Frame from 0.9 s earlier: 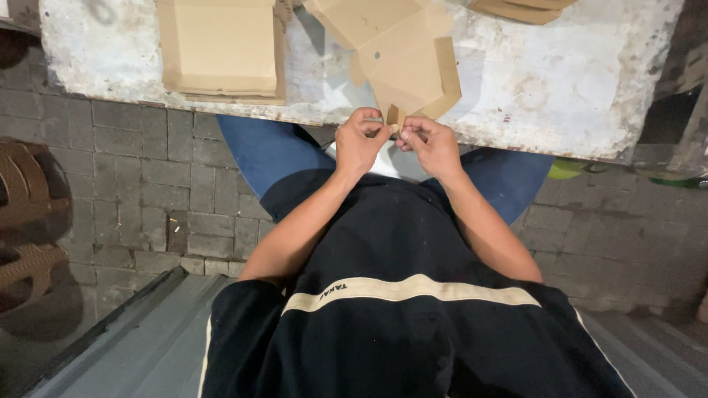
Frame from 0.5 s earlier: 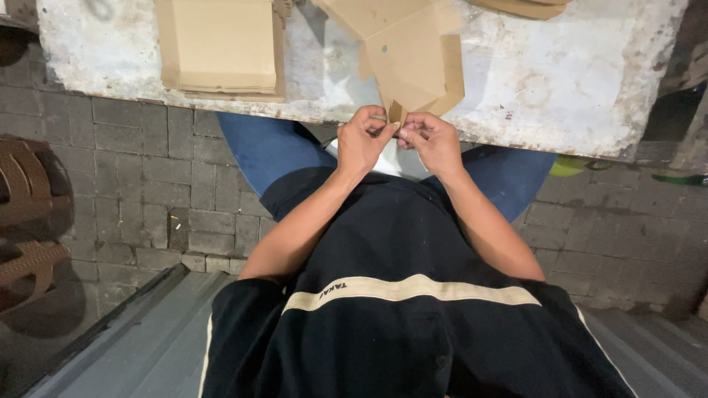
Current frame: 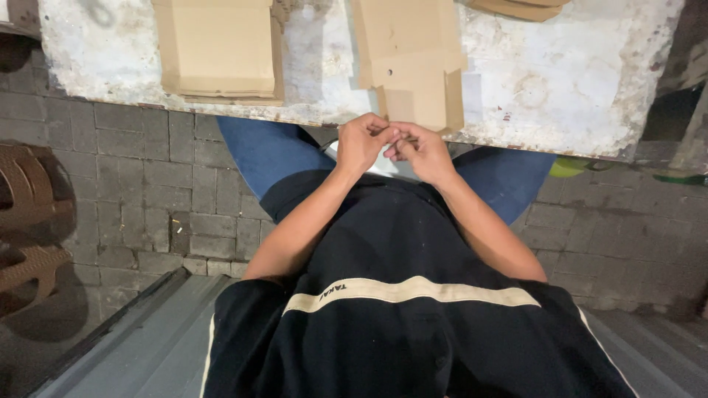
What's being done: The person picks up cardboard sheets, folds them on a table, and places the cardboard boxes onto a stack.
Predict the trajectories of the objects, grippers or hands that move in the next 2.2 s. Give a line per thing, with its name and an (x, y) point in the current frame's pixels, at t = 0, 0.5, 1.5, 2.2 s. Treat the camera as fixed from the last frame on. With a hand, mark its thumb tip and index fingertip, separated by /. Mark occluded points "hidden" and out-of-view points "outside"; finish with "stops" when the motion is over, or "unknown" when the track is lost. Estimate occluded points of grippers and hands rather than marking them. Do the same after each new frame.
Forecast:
brown cardboard box blank: (409, 53) (406, 59) (388, 78) (385, 80)
left hand: (392, 129)/(390, 123) (398, 90)/(394, 88) (418, 109)/(419, 105) (421, 113)/(421, 116)
right hand: (400, 140)/(392, 125) (437, 91)/(466, 71) (433, 98)/(431, 104) (428, 101)/(426, 106)

